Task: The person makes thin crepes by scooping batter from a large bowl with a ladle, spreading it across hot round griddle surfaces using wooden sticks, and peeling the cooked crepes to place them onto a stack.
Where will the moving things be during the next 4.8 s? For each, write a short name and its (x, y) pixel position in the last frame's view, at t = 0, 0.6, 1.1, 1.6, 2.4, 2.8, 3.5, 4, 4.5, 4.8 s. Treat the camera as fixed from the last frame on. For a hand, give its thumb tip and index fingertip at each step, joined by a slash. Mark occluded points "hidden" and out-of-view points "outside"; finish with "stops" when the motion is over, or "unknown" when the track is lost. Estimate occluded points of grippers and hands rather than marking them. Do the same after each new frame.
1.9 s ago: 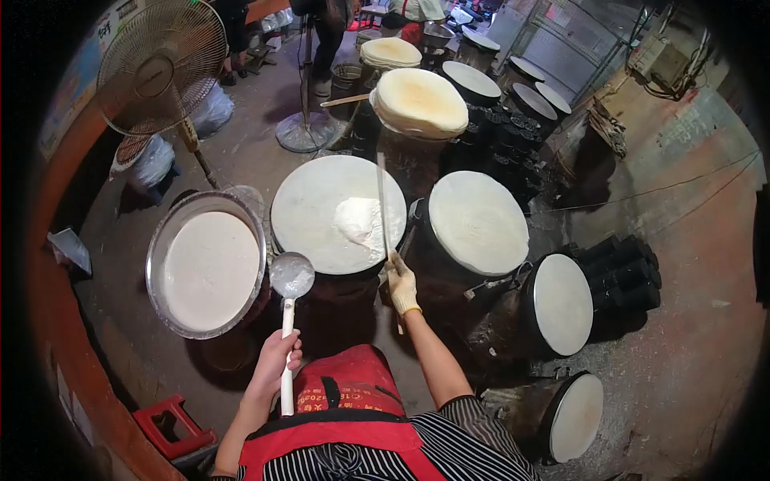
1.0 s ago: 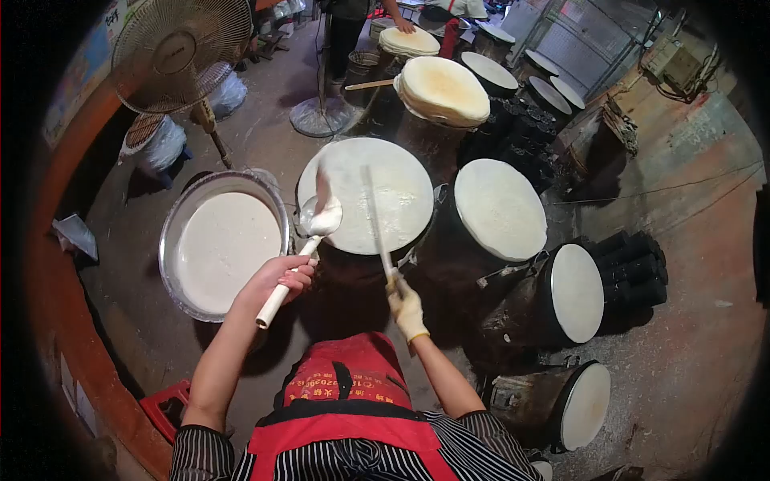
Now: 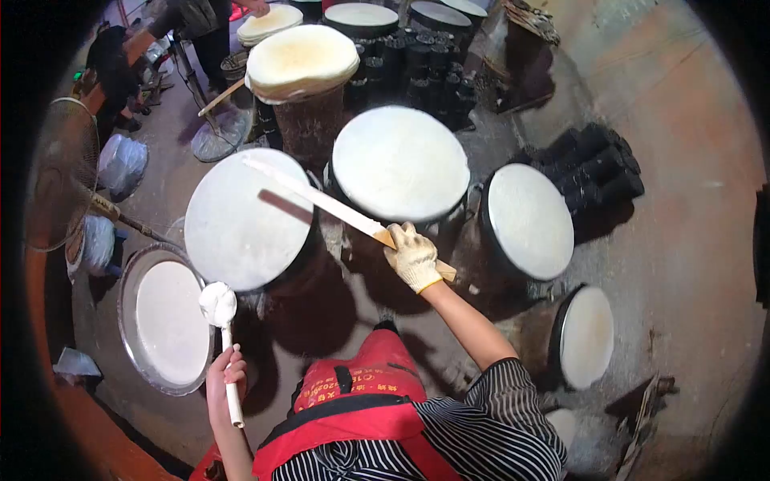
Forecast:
metal ladle with white handle: (226, 339) (326, 256) (328, 229) (336, 211) (357, 224) (364, 209) (377, 182) (413, 152) (404, 163) (401, 159)
long flat wooden spreader stick: (349, 216) (387, 163) (385, 85) (397, 112) (444, 163) (438, 177) (460, 207) (459, 168) (446, 174) (468, 174)
left hand: (227, 345)/(233, 346) (324, 262)/(335, 257) (331, 234)/(338, 230) (336, 216)/(345, 213) (360, 229)/(366, 228) unknown
right hand: (389, 248)/(394, 232) (429, 165)/(432, 157) (439, 86)/(438, 86) (441, 158)/(436, 139) (476, 204)/(472, 186) (464, 210)/(459, 199) (479, 227)/(476, 243) (476, 206)/(475, 193) (473, 207)/(469, 190) (487, 198)/(489, 180)

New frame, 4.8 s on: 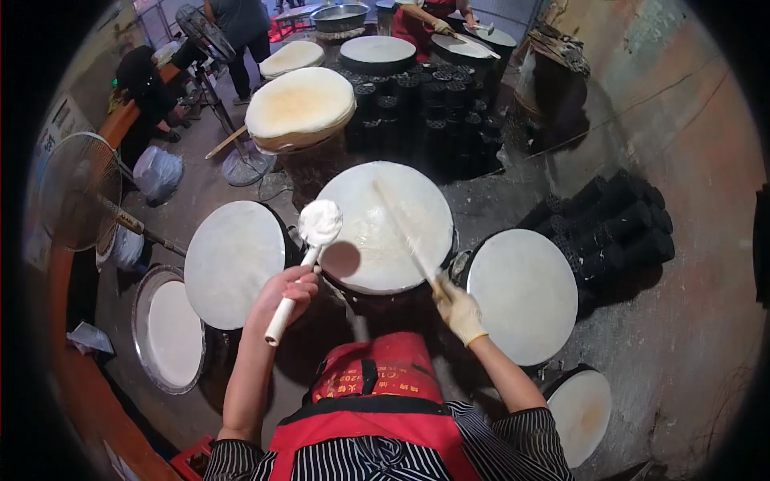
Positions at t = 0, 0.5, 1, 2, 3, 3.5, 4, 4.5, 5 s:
metal ladle with white handle: (307, 262) (280, 312) (258, 330) (430, 415) (586, 422) (596, 443) outside outside outside
long flat wooden spreader stick: (421, 259) (397, 284) (371, 257) (535, 432) (611, 470) hidden outside outside outside
thin crepe with a browned spot: (579, 417) (579, 417) (579, 417) (579, 417) (573, 430) outside hidden outside outside
left hand: (303, 260)/(315, 261) (276, 314)/(288, 314) (258, 333)/(265, 332) (423, 419)/(429, 423) (582, 428)/(580, 428) (593, 445)/(591, 447) outside outside outside
right hand: (441, 288)/(447, 267) (430, 319)/(426, 297) (393, 284)/(395, 266) (499, 456)/(504, 452) (611, 468)/(609, 469) unknown

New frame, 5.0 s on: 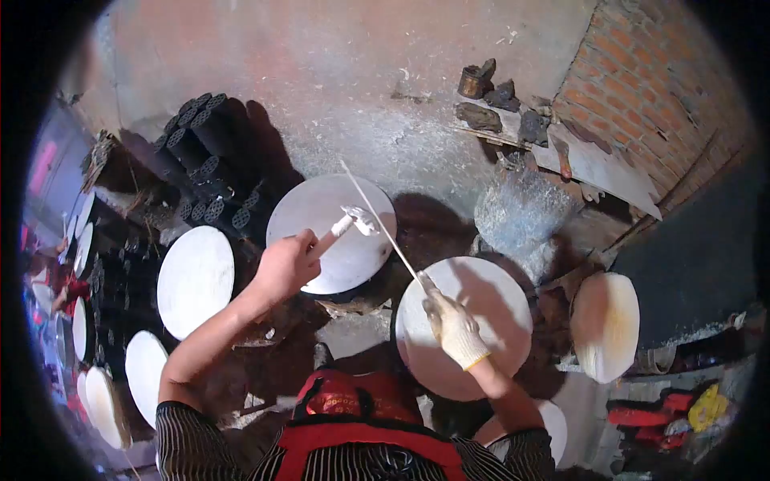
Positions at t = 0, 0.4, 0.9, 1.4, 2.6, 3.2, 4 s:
metal ladle with white handle: (331, 238) (333, 210) (249, 219) (201, 271) (226, 322) (234, 334) (223, 334)
long flat wooden spreader stick: (401, 255) (358, 276) (335, 269) (335, 254) (348, 229) (330, 240) (341, 271)
left hand: (314, 256)/(311, 243) (329, 223)/(329, 214) (249, 227)/(251, 236) (208, 286)/(207, 289) (237, 325)/(243, 324) (246, 334)/(252, 335) (231, 343)/(240, 343)
right hand: (431, 309)/(424, 281) (341, 317)/(356, 301) (321, 277)/(330, 271) (329, 258)/(324, 259) (354, 244)/(351, 239) (366, 257)/(353, 244) (348, 297)/(348, 284)

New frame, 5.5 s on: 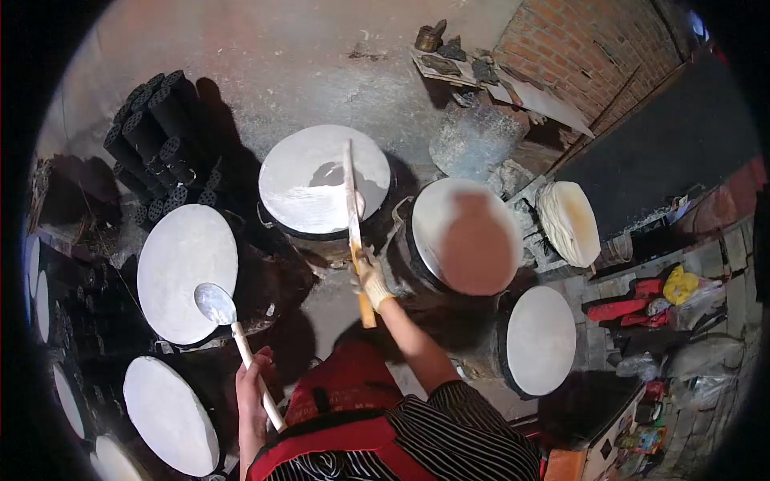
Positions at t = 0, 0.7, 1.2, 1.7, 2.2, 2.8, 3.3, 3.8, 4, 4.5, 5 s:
metal ladle with white handle: (241, 344) (292, 307) (261, 287) (245, 285) (265, 278) (305, 215) (282, 247) (209, 431) outside outside outside
long flat wooden spreader stick: (355, 234) (380, 217) (364, 218) (332, 211) (358, 198) (347, 250) (333, 237) (183, 373) outside outside outside
left hand: (260, 355)/(267, 347) (310, 305)/(316, 304) (276, 294)/(276, 294) (254, 291)/(254, 291) (273, 280)/(274, 282) (311, 215)/(312, 217) (285, 246)/(289, 247) (205, 427)/(218, 431) (196, 479)/outside outside outside
right hand: (361, 251)/(353, 249) (401, 233)/(388, 237) (358, 229)/(363, 218) (336, 230)/(338, 219) (364, 218)/(362, 210) (357, 267)/(354, 261) (370, 261)/(361, 244) (249, 375)/(231, 365) (213, 465)/(200, 463) (115, 404)/(109, 403) (117, 419)/(114, 412)

